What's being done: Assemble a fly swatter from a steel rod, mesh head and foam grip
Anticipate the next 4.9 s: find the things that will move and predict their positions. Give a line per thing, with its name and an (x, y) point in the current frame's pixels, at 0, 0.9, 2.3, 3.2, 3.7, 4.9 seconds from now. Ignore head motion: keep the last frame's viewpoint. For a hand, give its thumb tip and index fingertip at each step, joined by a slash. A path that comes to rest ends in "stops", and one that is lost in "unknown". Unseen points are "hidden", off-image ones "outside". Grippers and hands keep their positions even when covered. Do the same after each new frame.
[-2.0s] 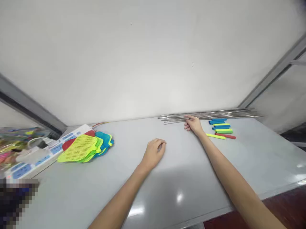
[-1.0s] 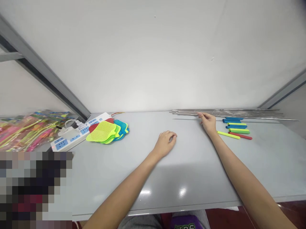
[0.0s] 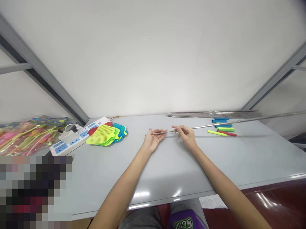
long steel rod: (226, 123) (217, 132) (209, 130) (203, 130) stops
left hand: (151, 128)/(159, 131) (145, 128)/(150, 131) (130, 130)/(133, 132) (129, 131)/(132, 134) stops
right hand: (178, 129)/(174, 130) (184, 125)/(177, 130) (174, 127)/(172, 132) (172, 129)/(167, 134) (171, 130)/(163, 135) (170, 131)/(163, 135)

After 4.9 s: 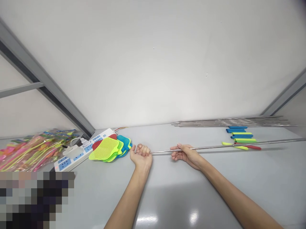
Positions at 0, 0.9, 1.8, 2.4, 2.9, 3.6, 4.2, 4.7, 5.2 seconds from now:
left hand: (136, 145)/(139, 149) (128, 141)/(134, 141) (170, 150)/(166, 154) (169, 151)/(168, 155) (171, 151)/(168, 157) (173, 150)/(166, 158) (171, 150)/(169, 158) (173, 150)/(170, 152) (174, 150)/(168, 156)

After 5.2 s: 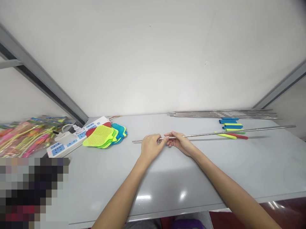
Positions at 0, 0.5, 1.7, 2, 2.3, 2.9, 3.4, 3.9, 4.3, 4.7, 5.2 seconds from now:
left hand: (167, 138)/(162, 144) (164, 138)/(155, 146) (164, 137)/(159, 146) (165, 137)/(159, 145) (165, 137)/(159, 146) (166, 138)/(160, 142) (163, 137)/(156, 145) stops
right hand: (173, 132)/(166, 136) (174, 132)/(170, 143) (174, 131)/(173, 142) stops

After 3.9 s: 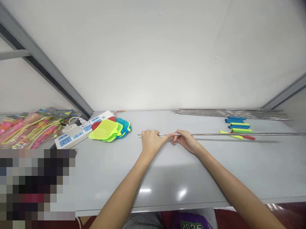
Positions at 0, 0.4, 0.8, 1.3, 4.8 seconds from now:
long steel rod: (222, 134) (219, 132) (218, 132) (218, 132) (228, 136)
right hand: (178, 130)/(177, 141) (179, 129)/(178, 140) (180, 129)/(178, 140) (179, 129)/(178, 140) (176, 130)/(170, 138)

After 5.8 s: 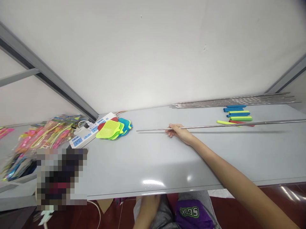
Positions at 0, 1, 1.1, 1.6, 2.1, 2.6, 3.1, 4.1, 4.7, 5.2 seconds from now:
long steel rod: (220, 126) (222, 125) (219, 126) (212, 130) (209, 131) (209, 129) (208, 132) (215, 131) stops
right hand: (170, 124)/(166, 132) (171, 124)/(173, 136) (171, 124)/(174, 137) (167, 130)/(165, 143) (166, 132)/(165, 144) (166, 133)/(167, 145) (165, 134)/(166, 147) (166, 131)/(166, 142) stops

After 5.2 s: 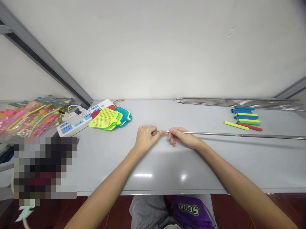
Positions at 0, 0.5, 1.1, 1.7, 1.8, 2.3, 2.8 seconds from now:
left hand: (162, 131)/(154, 138) (162, 131)/(156, 138) (163, 132)/(157, 138) (165, 131)/(158, 134) (165, 131)/(159, 132) (165, 133)/(155, 138) (163, 131)/(154, 139)

